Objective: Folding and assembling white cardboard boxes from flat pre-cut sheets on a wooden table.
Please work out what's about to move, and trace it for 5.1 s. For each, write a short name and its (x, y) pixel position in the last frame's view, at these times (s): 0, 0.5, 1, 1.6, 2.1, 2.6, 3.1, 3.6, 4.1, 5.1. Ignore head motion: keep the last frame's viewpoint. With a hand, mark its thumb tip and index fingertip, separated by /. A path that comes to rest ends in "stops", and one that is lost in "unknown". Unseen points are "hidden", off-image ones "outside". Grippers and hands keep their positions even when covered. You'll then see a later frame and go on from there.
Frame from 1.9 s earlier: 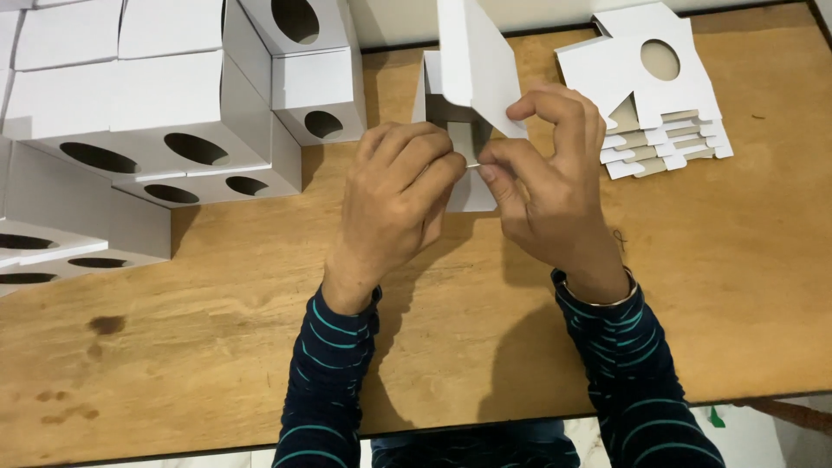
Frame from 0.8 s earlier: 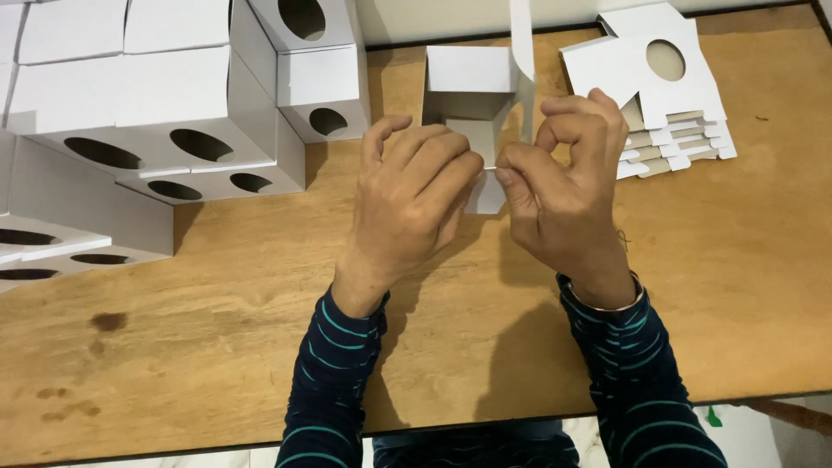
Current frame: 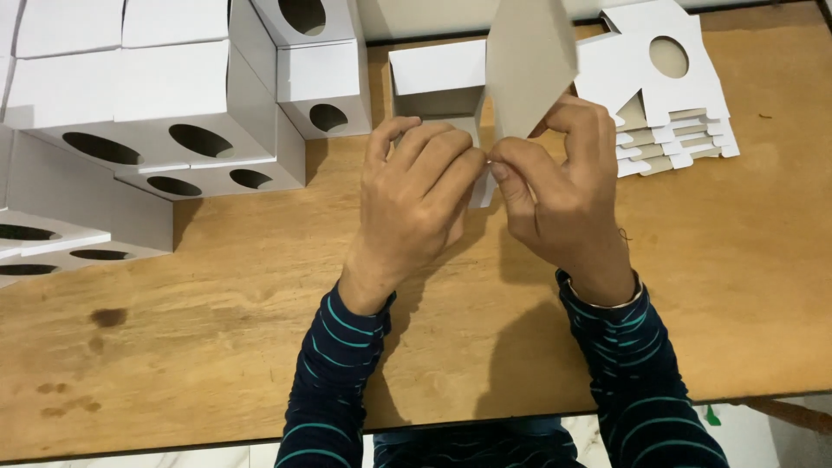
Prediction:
white cardboard box with oval hole: (455, 114) (457, 117) (461, 123) (466, 125) (461, 123) (460, 120) (466, 129) (465, 135) (463, 133) (480, 132)
left hand: (473, 159)/(477, 162) (476, 161)/(480, 158) (483, 164)/(476, 163) (482, 163)/(473, 168) (480, 169)/(471, 168) (481, 168)/(468, 172) (480, 172)/(468, 170) (480, 176)/(461, 173) (477, 177)/(459, 181) (480, 167)/(472, 173)
right hand: (502, 150)/(501, 149) (502, 154)/(500, 157) (504, 159)/(505, 158) (505, 168)/(509, 165) (499, 167)/(501, 160) (501, 163)/(500, 165) (510, 166)/(503, 160) (503, 172)/(501, 165) (507, 170)/(497, 165) (513, 160)/(509, 155)

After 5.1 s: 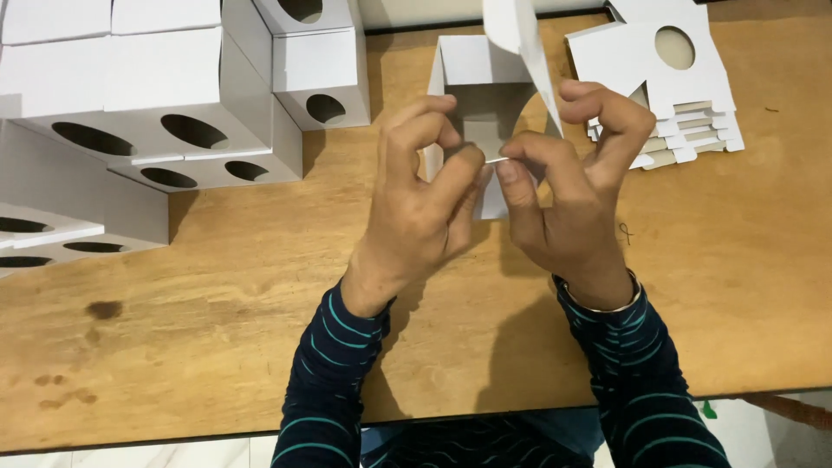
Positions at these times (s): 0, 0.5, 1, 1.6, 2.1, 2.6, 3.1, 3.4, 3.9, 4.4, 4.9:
white cardboard box with oval hole: (481, 124) (481, 112) (486, 120) (482, 108) (490, 143) (473, 143) (469, 159) (470, 186) (468, 198) (477, 194) (461, 216)
left hand: (480, 159)/(473, 165) (481, 169)/(457, 183) (492, 175)/(464, 192) (468, 161)/(441, 180) (473, 167)/(440, 118) (475, 204)/(455, 178) (480, 200)/(490, 190) (498, 239)/(481, 204) (476, 252)/(417, 182) (409, 214)/(417, 170) (425, 165)/(405, 108)
right hand: (515, 153)/(510, 147) (516, 154)/(506, 155) (515, 164)/(495, 169) (545, 127)/(539, 140) (557, 135)/(546, 135) (530, 139)/(523, 131) (499, 153)/(493, 113) (496, 162)/(487, 154) (500, 173)/(497, 160) (517, 168)/(511, 153) (501, 177)/(502, 158)

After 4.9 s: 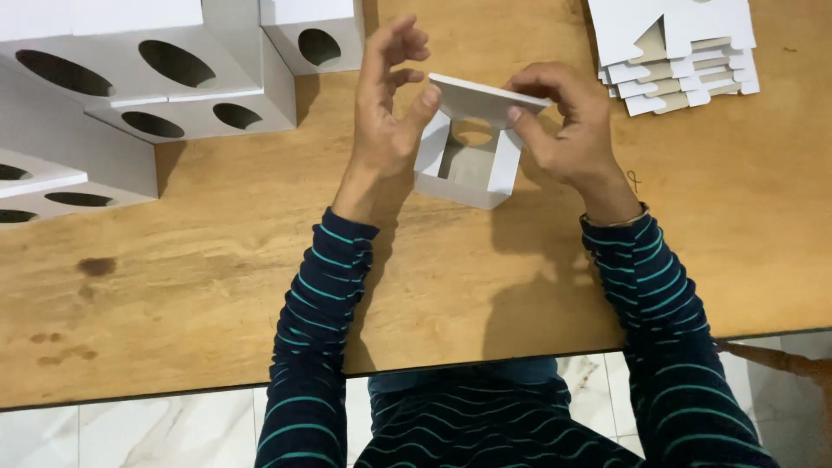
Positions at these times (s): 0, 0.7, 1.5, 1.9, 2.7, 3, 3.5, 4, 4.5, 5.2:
white cardboard box with oval hole: (471, 148) (478, 103) (468, 151) (468, 154) (474, 160) stops
left hand: (433, 88)/(410, 23) (465, 100)/(440, 53) (428, 105)/(439, 95) (421, 105)/(432, 98) (481, 124)/(494, 125) (475, 119)/(491, 121) stops
right hand: (513, 106)/(514, 84) (545, 91)/(538, 54) (517, 139)/(509, 103) (515, 135)/(523, 112) (507, 124)/(510, 121) (511, 118)/(509, 116) (517, 113)/(512, 112) (515, 117)/(509, 115) (511, 116)/(508, 116) (506, 119)/(516, 114)

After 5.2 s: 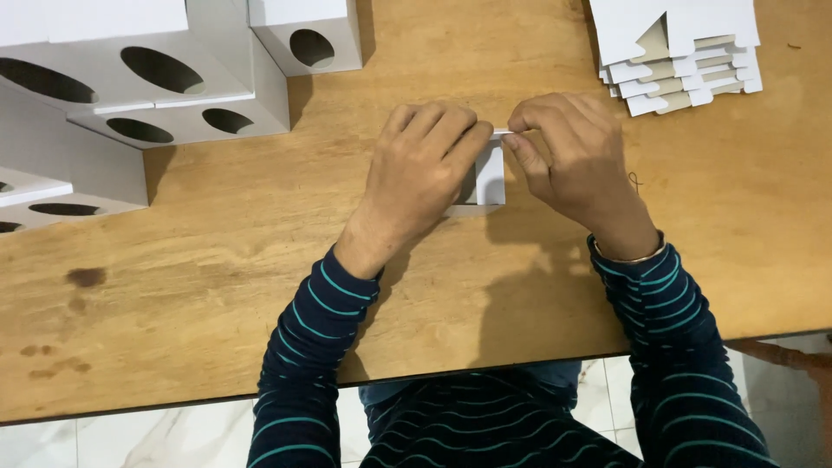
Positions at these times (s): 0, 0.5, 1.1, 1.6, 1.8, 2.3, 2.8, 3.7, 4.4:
right hand: (505, 134)/(515, 128) (503, 135)/(515, 138) (501, 134)/(512, 142) (501, 142)/(501, 139) (501, 144)/(503, 142) (500, 141)/(503, 141) (507, 140)/(509, 139) stops

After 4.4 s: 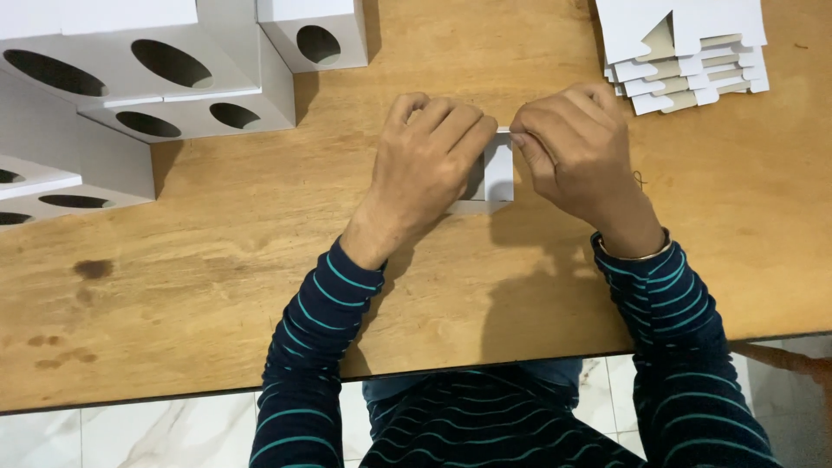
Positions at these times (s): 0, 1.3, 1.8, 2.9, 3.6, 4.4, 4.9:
left hand: (476, 120)/(488, 129) (443, 122)/(471, 126) (462, 118)/(468, 125) (463, 114)/(458, 122) (442, 106)/(458, 111) (445, 105)/(447, 110) (436, 102)/(440, 108)
right hand: (518, 118)/(518, 131) (525, 118)/(524, 130) (527, 116)/(529, 129) (534, 112)/(533, 126) (541, 105)/(541, 120) stops

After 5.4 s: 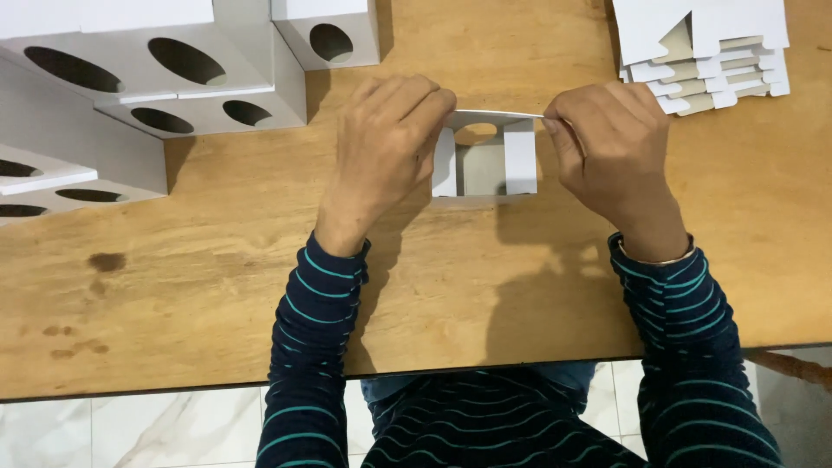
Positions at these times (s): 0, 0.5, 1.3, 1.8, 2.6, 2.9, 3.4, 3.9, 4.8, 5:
white cardboard box with oval hole: (484, 157) (486, 155) (492, 157) (489, 165) (487, 171) (488, 175) (491, 175) (493, 165) (498, 168) (500, 175)
left hand: (428, 103)/(444, 111) (428, 98)/(441, 108) (467, 110)/(463, 112) (500, 124)/(502, 137) (495, 129)/(495, 145) (498, 129)/(496, 146) (495, 135)/(501, 141) (493, 135)/(500, 140) (480, 123)/(495, 133) (482, 126)/(496, 135)
right hand: (556, 105)/(555, 122) (558, 104)/(558, 118) (551, 114)/(551, 125) (522, 132)/(525, 136) (519, 135)/(523, 141) (515, 135)/(523, 141) (515, 137)/(515, 136) (514, 141)/(519, 139) (516, 127)/(520, 134) (529, 127)/(525, 138)

